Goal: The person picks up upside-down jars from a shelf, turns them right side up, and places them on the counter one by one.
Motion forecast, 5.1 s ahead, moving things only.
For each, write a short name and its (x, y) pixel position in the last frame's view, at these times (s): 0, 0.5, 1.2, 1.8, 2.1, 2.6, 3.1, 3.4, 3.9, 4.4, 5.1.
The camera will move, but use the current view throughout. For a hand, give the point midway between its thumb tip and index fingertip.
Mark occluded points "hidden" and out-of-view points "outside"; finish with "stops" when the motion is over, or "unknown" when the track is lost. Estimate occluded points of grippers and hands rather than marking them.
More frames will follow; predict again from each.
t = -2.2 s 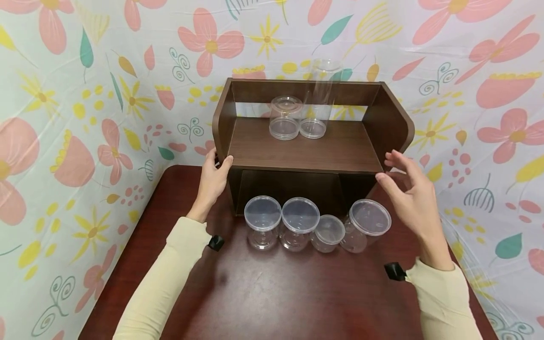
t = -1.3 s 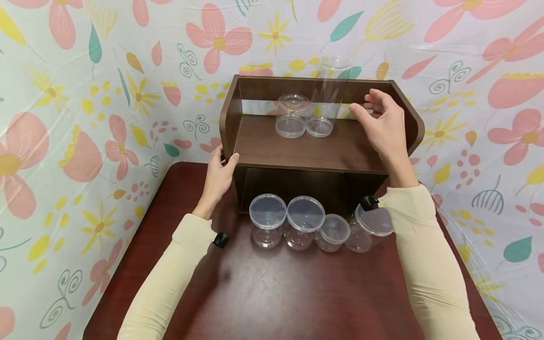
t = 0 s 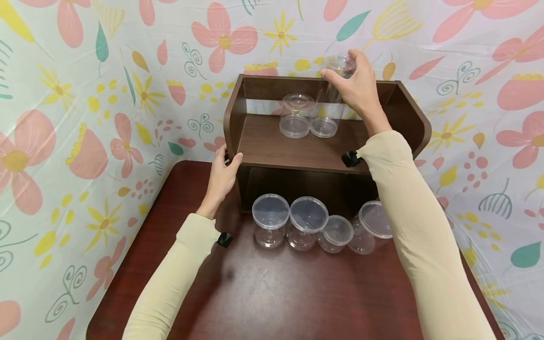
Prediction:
tall narrow clear plastic jar: (332, 98) (335, 98) (364, 106) (388, 134) (399, 143) (409, 163) (399, 178) (389, 183) (368, 188) (348, 195) (331, 199)
left hand: (246, 148) (246, 148) (247, 148) (247, 148) (247, 148) (248, 148) (239, 145) (236, 149) (266, 170) (290, 190) (305, 206)
right hand: (346, 58) (353, 59) (399, 65) (442, 95) (460, 109) (476, 132) (462, 152) (453, 159) (426, 168) (402, 174) (383, 179)

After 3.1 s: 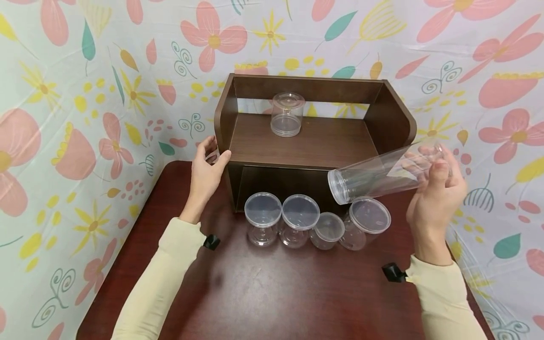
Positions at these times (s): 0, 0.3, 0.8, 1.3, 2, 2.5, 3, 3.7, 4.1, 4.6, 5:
tall narrow clear plastic jar: (385, 174) (376, 179) (356, 185) (337, 191) (321, 196) (314, 195) (309, 192) (282, 181) (267, 179) (249, 176) (232, 176)
left hand: (230, 144) (227, 148) (257, 168) (282, 188) (296, 204) (295, 203) (289, 199) (258, 182) (242, 176) (225, 170) (210, 166)
right hand: (444, 149) (436, 155) (411, 164) (389, 171) (370, 175) (363, 178) (363, 178) (406, 164) (394, 158) stops

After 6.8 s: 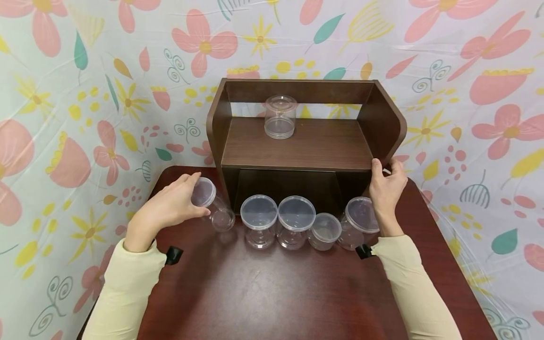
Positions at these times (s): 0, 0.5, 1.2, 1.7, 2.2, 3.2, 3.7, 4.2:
tall narrow clear plastic jar: (212, 205) (221, 213) (229, 219) (230, 219) (230, 218) (232, 223) stops
left hand: (213, 192) (223, 200) (235, 208) (237, 209) (238, 207) (250, 165) (263, 134) (272, 111)

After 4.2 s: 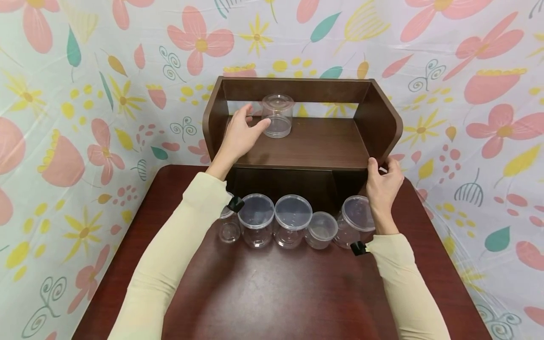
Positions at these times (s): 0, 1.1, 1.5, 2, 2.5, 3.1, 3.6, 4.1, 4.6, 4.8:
short clear plastic jar: (277, 115) (278, 116) (279, 116) (279, 117) (278, 120) (277, 127) (272, 134) (267, 144) (263, 164) (265, 171)
left hand: (269, 110) (286, 99) (288, 98) (288, 100) (286, 102) (282, 108) (274, 116) (267, 126) (262, 146) (265, 155)

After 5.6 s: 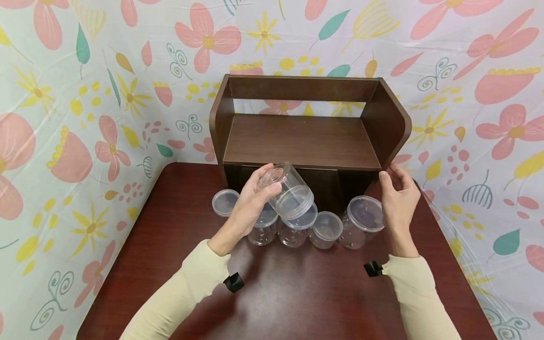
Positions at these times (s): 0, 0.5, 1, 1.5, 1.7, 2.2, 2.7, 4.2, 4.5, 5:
short clear plastic jar: (286, 191) (293, 196) (297, 198) (302, 199) (304, 201) (309, 204) (315, 206) (343, 197) (358, 194) (394, 188)
left hand: (285, 176) (291, 181) (294, 185) (299, 187) (301, 188) (304, 191) (305, 193) (250, 165) (233, 158) (219, 150)
right hand: (395, 168) (377, 186) (345, 204) (330, 214) (328, 213) (324, 213) (326, 211) (365, 196) (382, 193) (418, 187)

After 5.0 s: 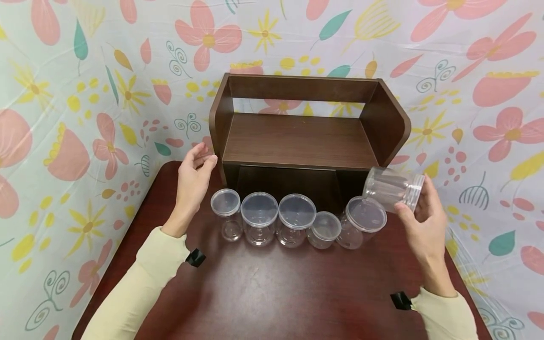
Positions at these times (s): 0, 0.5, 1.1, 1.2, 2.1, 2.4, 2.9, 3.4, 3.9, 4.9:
short clear plastic jar: (394, 189) (431, 181) (441, 181) (441, 182) (432, 197) (420, 207) (407, 217) (395, 227) (387, 231) (383, 234)
left hand: (219, 150) (227, 147) (235, 148) stops
right hand: (417, 188) (460, 181) (468, 175) (465, 177) (448, 192) (436, 201) (419, 212) (406, 223) (399, 227) (394, 230)

